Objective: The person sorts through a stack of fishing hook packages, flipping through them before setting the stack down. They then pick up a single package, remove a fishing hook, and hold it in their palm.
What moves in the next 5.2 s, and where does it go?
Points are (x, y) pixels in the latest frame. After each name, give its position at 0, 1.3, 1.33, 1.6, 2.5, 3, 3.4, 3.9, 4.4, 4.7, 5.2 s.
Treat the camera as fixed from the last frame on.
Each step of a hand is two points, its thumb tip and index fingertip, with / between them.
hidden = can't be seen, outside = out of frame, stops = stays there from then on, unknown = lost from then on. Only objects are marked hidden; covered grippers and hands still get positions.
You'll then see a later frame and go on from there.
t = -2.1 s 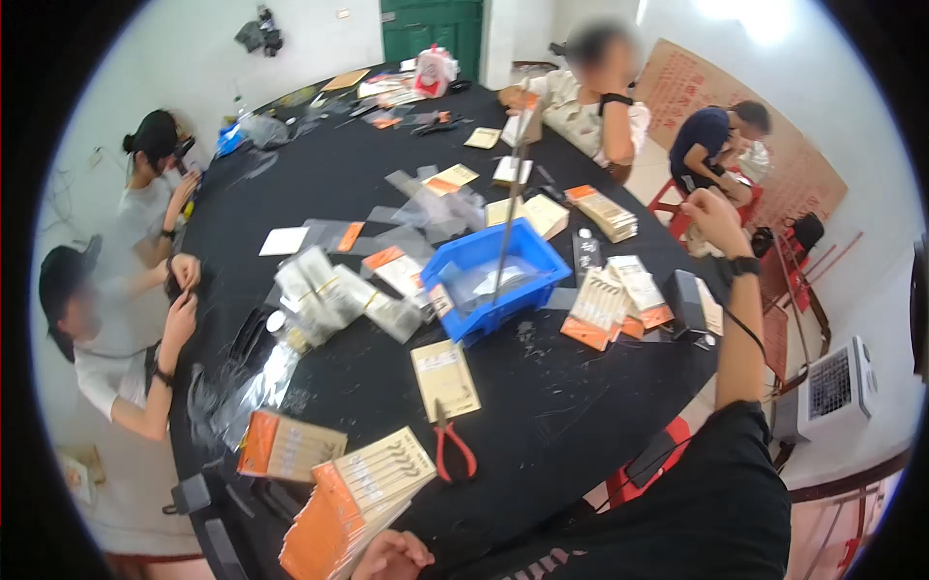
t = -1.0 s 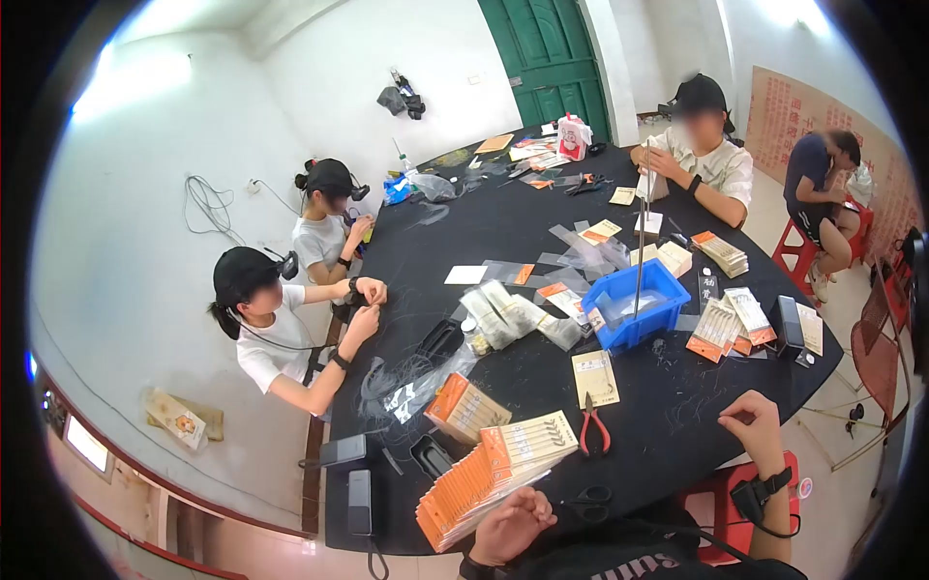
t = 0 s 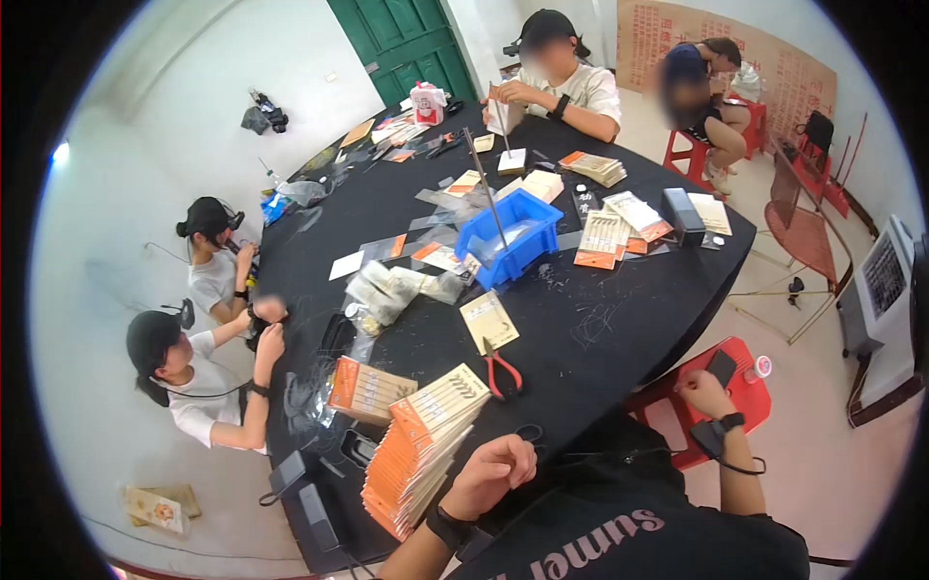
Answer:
small fishing hook: hidden hidden hidden hidden hidden hidden hidden hidden (590, 305) (569, 316) (490, 402)
left hand: (504, 470)/(520, 468) (475, 416)/(476, 448) (474, 416)/(475, 448) (478, 416)/(477, 448) (471, 410)/(473, 441) (464, 406)/(479, 423) (463, 408)/(487, 408) (464, 409)/(491, 403) (465, 407)/(495, 395) (488, 408)/(529, 387) (499, 404)/(529, 387)
right hand: (684, 390)/(681, 388) (712, 442)/(706, 443) (712, 443)/(706, 444) (729, 444)/(722, 449) (784, 464)/(777, 460) (847, 469)/(847, 461) (795, 311)/(791, 295) (592, 325)/(590, 309) (592, 306)/(595, 303) (577, 302)/(577, 303) (502, 402)/(501, 398)

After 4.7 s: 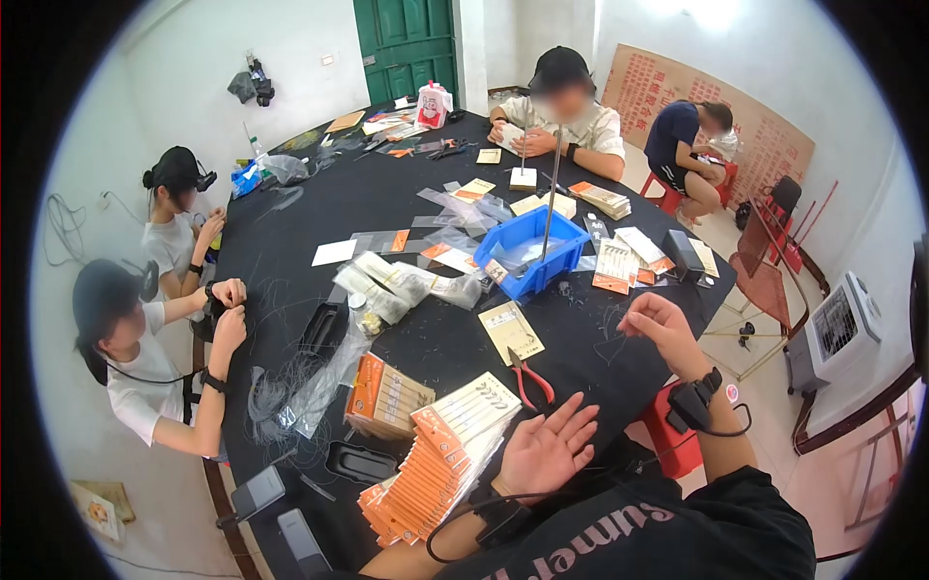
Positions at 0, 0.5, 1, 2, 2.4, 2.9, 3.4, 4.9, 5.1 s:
small fishing hook: (621, 329) (552, 410) (553, 416) (576, 433) (580, 427) (604, 409) (590, 399) (570, 421) (572, 420)
right hand: (631, 316)/(628, 318) (568, 409)/(564, 406) (583, 414)/(571, 405) (586, 437)/(589, 427) (588, 428)/(593, 418) (606, 402)/(608, 400) (599, 398)/(598, 394) (581, 418)/(580, 411) (580, 421)/(580, 413)

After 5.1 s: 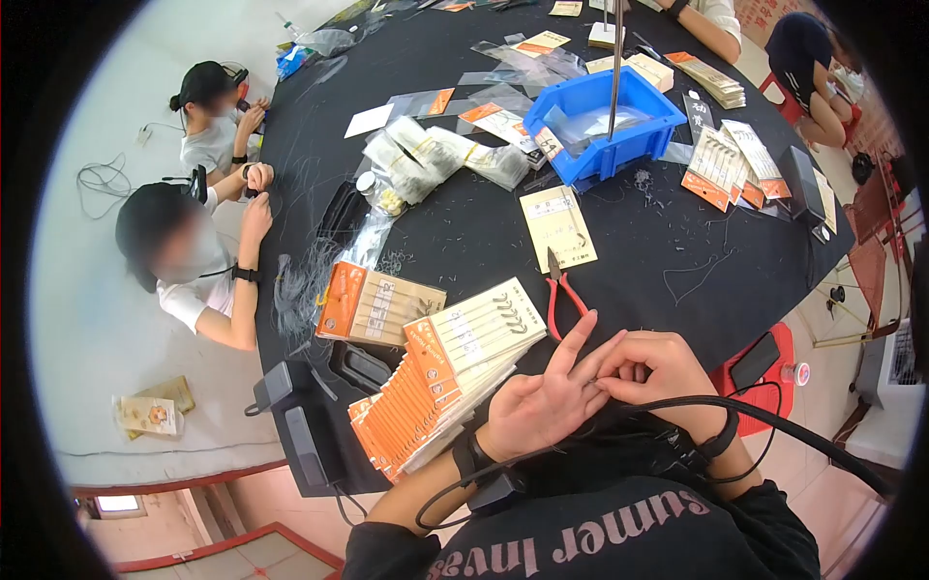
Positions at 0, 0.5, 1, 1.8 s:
small fishing hook: (595, 381) (617, 389) (616, 390) (610, 395)
left hand: (537, 378)/(596, 313) (604, 391)/(603, 374) (605, 395)/(598, 394) (597, 400)/(593, 401)
right hand: (606, 385)/(609, 375) (629, 395)/(637, 386) (631, 392)/(641, 384) (621, 404)/(630, 388)

